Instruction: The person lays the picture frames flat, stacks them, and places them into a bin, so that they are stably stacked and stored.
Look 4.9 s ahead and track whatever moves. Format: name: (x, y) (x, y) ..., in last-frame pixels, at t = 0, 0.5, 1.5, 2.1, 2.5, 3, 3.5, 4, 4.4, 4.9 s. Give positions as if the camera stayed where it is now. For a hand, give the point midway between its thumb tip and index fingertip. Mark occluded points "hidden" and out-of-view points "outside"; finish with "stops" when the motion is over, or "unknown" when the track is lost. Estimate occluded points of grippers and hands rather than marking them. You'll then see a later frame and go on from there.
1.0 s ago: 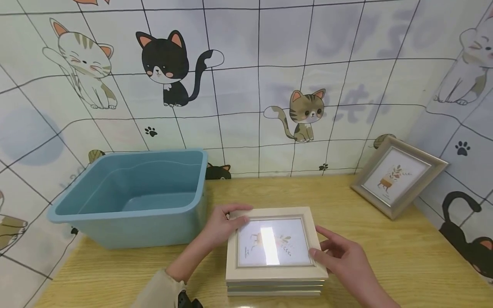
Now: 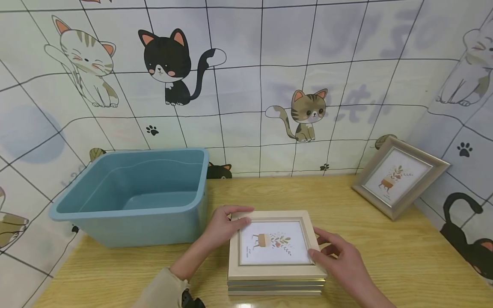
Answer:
silver picture frame: (397, 178) (397, 178) (397, 178) (397, 178) (396, 177) (393, 181) (383, 173) (342, 183) (304, 201) (281, 225)
left hand: (255, 215) (255, 215) (255, 215) (255, 215) (255, 216) (255, 216) (254, 212) (258, 198) (270, 192) (270, 190)
right hand: (314, 240) (315, 238) (434, 137) (440, 143) (430, 147) (425, 151) (423, 145) (382, 149) (343, 163) (316, 182)

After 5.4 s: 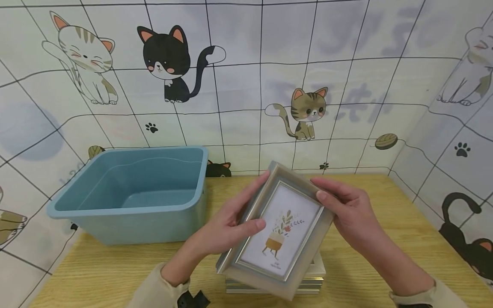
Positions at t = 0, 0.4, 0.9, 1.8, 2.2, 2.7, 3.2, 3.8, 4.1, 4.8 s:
silver picture frame: (279, 230) (280, 233) (285, 220) (282, 207) (278, 215) (274, 228) (275, 231) (275, 235) (274, 235) (263, 237)
left hand: (271, 197) (271, 198) (267, 202) (248, 187) (247, 187) (249, 197) (250, 201) (249, 204) (247, 204) (217, 185)
right hand: (318, 187) (319, 188) (325, 181) (328, 186) (322, 211) (319, 231) (319, 238) (320, 241) (320, 240) (298, 178)

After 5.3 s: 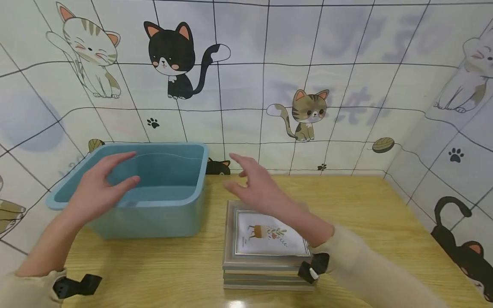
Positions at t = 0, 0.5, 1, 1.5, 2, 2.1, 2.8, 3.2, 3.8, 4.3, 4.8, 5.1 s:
blue plastic bin: (137, 188) (137, 189) (140, 189) (150, 185) (163, 184) (167, 184) (186, 179) (200, 178) (233, 175) (253, 174) (259, 174) (260, 173)
left hand: (140, 165) (86, 166) (77, 175) (88, 175) (104, 176) (107, 176) (130, 170) (146, 167) (181, 163) (202, 163) (209, 164) (207, 163)
right hand: (232, 167) (188, 173) (197, 177) (210, 171) (222, 166) (224, 165) (244, 162) (258, 164) (290, 165) (310, 165) (318, 165) (325, 164)

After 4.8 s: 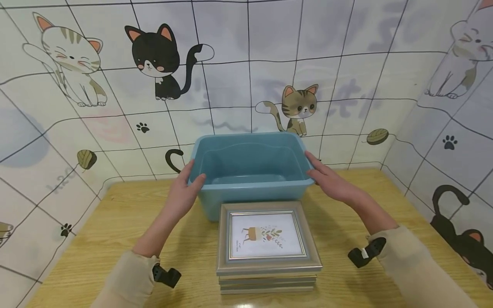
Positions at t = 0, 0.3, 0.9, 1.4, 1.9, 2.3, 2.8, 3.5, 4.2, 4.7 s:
stack of picture frames: (268, 283) (268, 283) (268, 283) (268, 282) (268, 282) (268, 282) (267, 284) (268, 289) (269, 293) (273, 296)
left hand: (200, 167) (196, 166) (210, 223) (225, 230) (227, 228) (228, 229) (228, 231) (230, 240) (226, 232) (223, 230)
right hand: (311, 161) (317, 159) (317, 217) (307, 226) (306, 226) (307, 226) (307, 228) (312, 236) (313, 231) (322, 223)

